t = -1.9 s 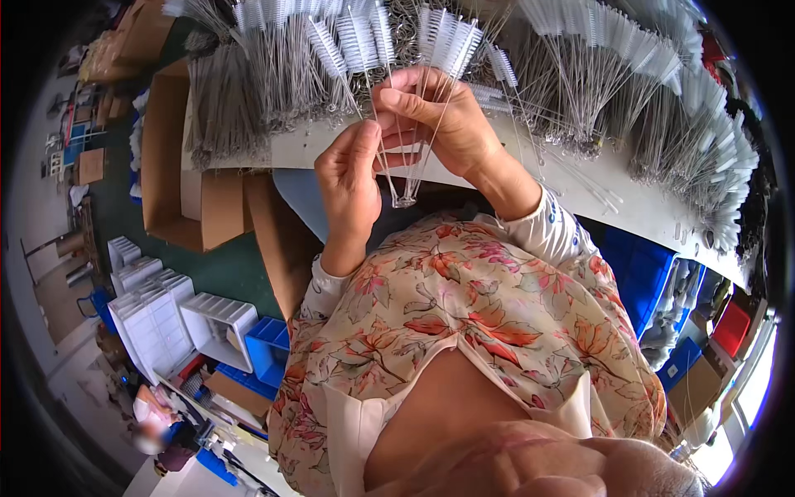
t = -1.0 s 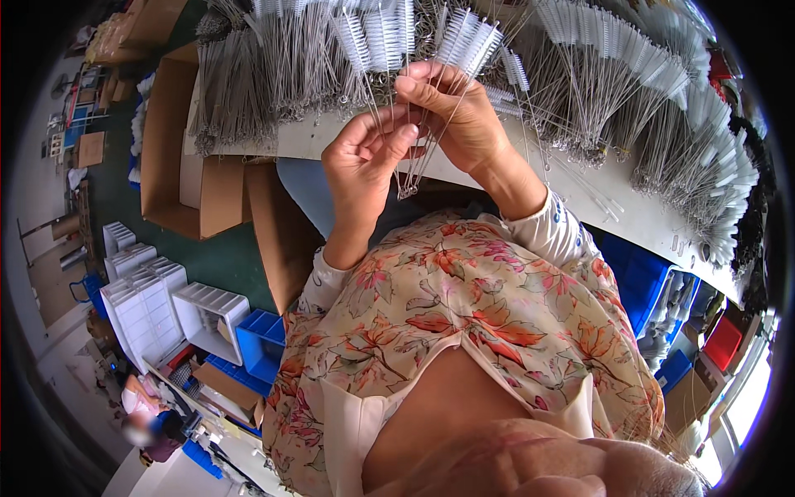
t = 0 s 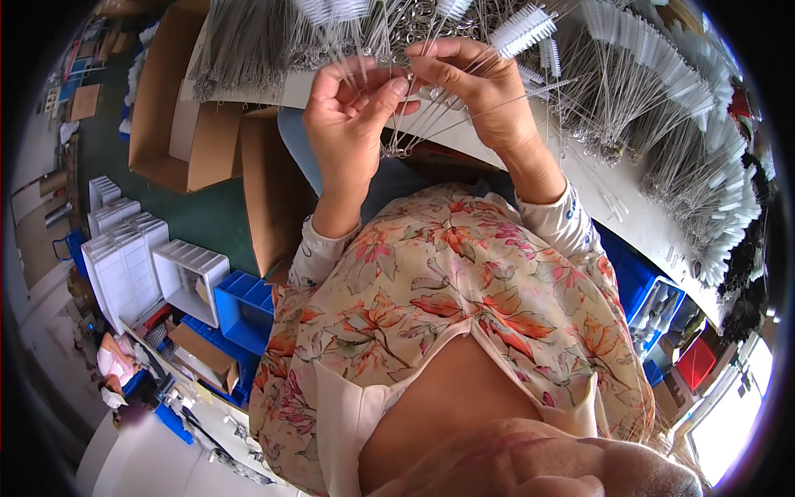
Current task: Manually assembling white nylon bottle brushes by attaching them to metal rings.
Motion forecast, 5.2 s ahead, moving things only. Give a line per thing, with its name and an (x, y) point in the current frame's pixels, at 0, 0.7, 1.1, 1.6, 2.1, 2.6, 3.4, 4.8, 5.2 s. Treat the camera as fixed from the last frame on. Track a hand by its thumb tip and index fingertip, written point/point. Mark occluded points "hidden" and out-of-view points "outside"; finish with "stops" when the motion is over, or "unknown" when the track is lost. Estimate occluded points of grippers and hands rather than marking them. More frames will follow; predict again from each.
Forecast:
set of white bottle brushes on a metal ring: (404, 68) (305, 164) (278, 210) (228, 298) (219, 190) (284, 195) (291, 222) (343, 166) (367, 152)
thin wire brush with white tip: hidden hidden hidden hidden hidden hidden hidden (416, 147) (397, 113)
left hand: (395, 82)/(375, 58) (303, 202)/(303, 203) (204, 280)/(211, 273) (150, 343)/(154, 336) (192, 226)/(196, 214) (249, 211)/(244, 202) (253, 216)/(251, 209) (315, 139)/(320, 116) (341, 131)/(346, 114)
right hand: (425, 65)/(416, 54) (269, 156)/(262, 155) (266, 146)/(258, 161) (482, 166)/(479, 157) (560, 167)/(571, 159) (552, 150)/(555, 146) (658, 97)/(663, 94) (445, 162)/(424, 139) (366, 153)/(363, 145)

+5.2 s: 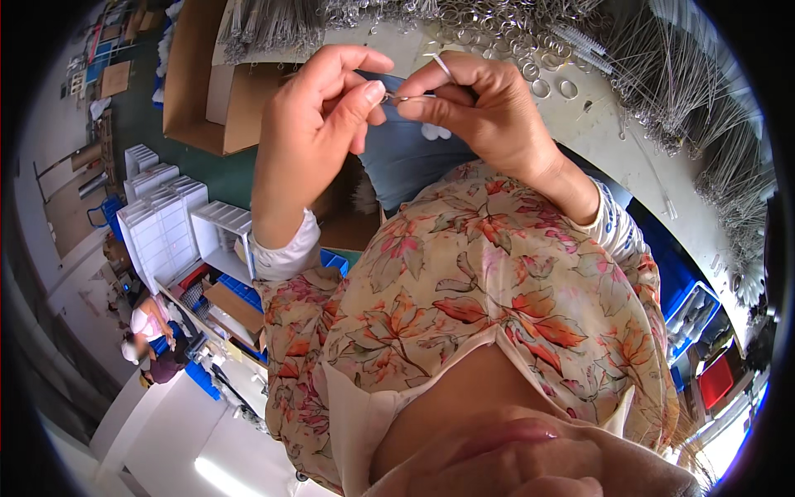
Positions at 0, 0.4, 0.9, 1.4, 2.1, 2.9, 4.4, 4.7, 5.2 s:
set of white bottle brushes on a metal ring: (407, 109) (399, 93) (414, 100) (426, 107) (434, 107) (433, 102) (430, 99) stops
thin wire brush with white tip: (442, 67) (469, 99) (462, 50) (435, 73) (447, 89) (477, 113) (462, 97) (488, 117) hidden
left hand: (377, 85)/(383, 67) (387, 86)/(390, 70) (385, 65)/(394, 56) (389, 52)/(397, 43) (396, 59)/(407, 49) (395, 76)/(405, 50) (413, 84)/(409, 44) (411, 90)/(413, 48) (426, 109)/(416, 66)
right hand: (407, 111)/(404, 101) (421, 105)/(413, 100) (447, 80)/(421, 60) (443, 80)/(422, 57) (445, 94)/(434, 67) (449, 108)/(434, 85) (450, 95)/(428, 72) (466, 112)/(456, 90) (448, 100)/(444, 81)

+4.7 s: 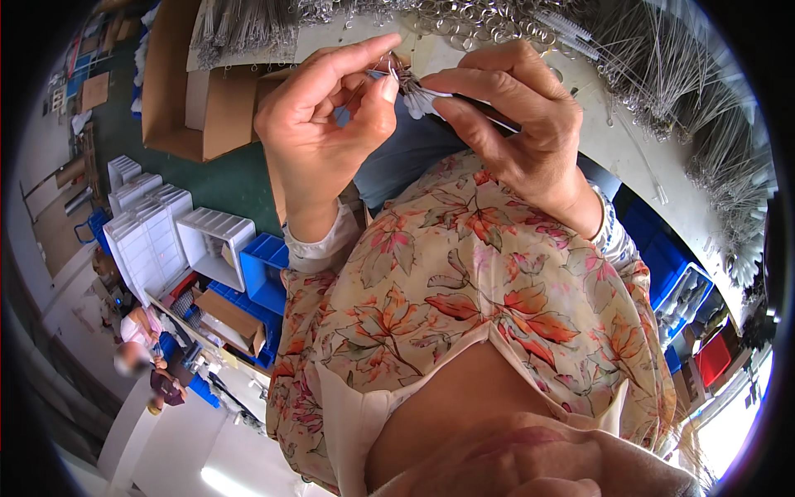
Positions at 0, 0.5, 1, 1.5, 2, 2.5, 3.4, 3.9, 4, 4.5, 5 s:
set of white bottle brushes on a metal ring: (412, 92) (407, 89) (401, 72) (466, 100) (588, 142) (530, 107) (591, 166) (665, 185) (650, 213) (658, 168) (544, 74)
left hand: (389, 84)/(390, 40) (406, 104)/(394, 59) (367, 55)/(380, 47) (429, 94)/(431, 101) (438, 138)/(431, 155) (447, 42)/(470, 82) (500, 89)/(489, 121) (638, 116)/(612, 131) (652, 167)/(612, 169) unknown
right hand: (448, 105)/(437, 82) (430, 93)/(424, 73) (416, 92)/(419, 74) (448, 109)/(469, 62) (466, 182)/(452, 171) (512, 117)/(518, 86) (531, 163)/(533, 154) (639, 135)/(649, 128) (620, 209)/(627, 210) (649, 124)/(646, 114) (533, 91)/(566, 73)

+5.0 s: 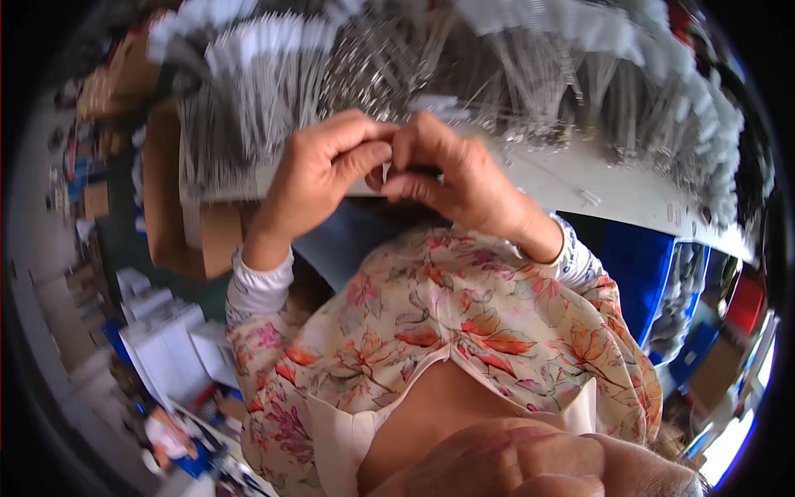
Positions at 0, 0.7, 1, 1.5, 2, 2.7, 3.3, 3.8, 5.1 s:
set of white bottle brushes on a metal ring: (395, 171) (285, 245) (259, 249) (274, 281) (321, 291) hidden hidden hidden hidden
left hand: (392, 151)/(398, 142) (255, 223)/(270, 217) (235, 245)/(254, 228) (290, 257)/(289, 248) (354, 266)/(353, 263) (239, 240)/(242, 231) (339, 144)/(343, 138) (300, 71)/(300, 65) (361, 21)/(344, 27)
right hand: (391, 188)/(409, 162) (292, 240)/(286, 227) (264, 225)/(268, 225) (295, 244)/(306, 257) (342, 220)/(343, 227) (396, 200)/(395, 204) (526, 167)/(529, 159) (518, 167)/(520, 161) (415, 40)/(413, 24)

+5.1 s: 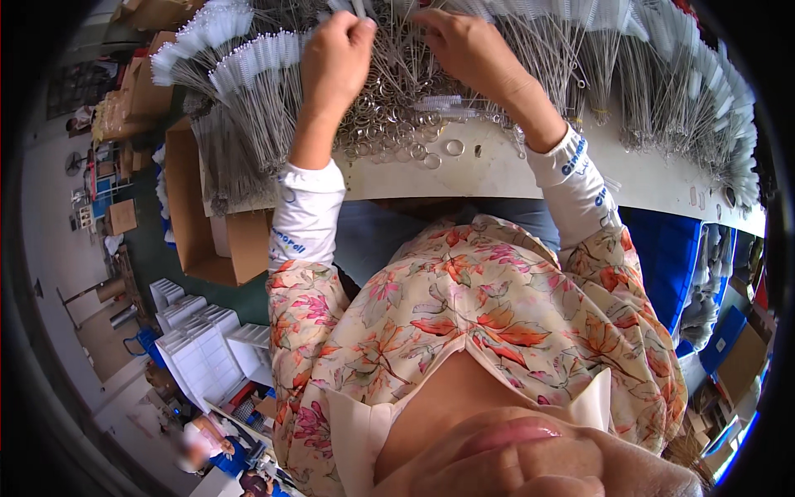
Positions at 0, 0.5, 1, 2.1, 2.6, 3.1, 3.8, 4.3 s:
set of white bottle brushes on a metal ring: hidden hidden hidden (299, 177) (290, 190) (282, 214) (292, 240) (283, 267)
right hand: (426, 37)/(422, 21) outside (323, 58)/(294, 95) (314, 177)/(310, 180) (295, 208)/(294, 205) (289, 223)/(293, 219) (270, 254)/(278, 258) (264, 273)/(273, 284)

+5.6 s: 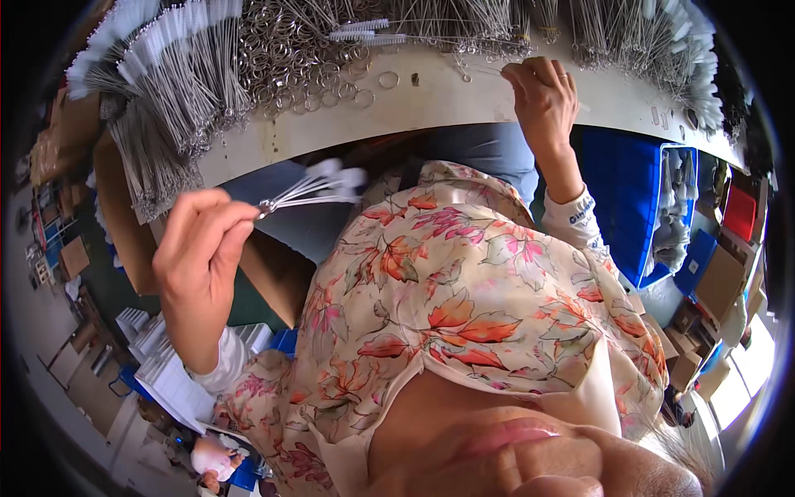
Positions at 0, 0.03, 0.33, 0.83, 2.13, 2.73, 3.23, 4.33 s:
set of white bottle brushes on a metal ring: (308, 190) (300, 189) (284, 178) (276, 184) stops
thin wire brush with white tip: (528, 82) (528, 82) (475, 91) (185, 208) (205, 218) (228, 222) (204, 212) (216, 221)
left hand: (241, 219)/(242, 208) (245, 212)/(246, 201) (246, 166)/(249, 154) (231, 166)/(245, 150) (226, 162)/(235, 141) (254, 182)/(231, 147) stops
right hand: (510, 74)/(511, 72) (511, 72)/(512, 69) (492, 89)/(476, 77) (276, 162)/(260, 151) (272, 173)/(253, 156) (278, 172)/(261, 170) (277, 151)/(247, 142) (275, 180)/(261, 169)

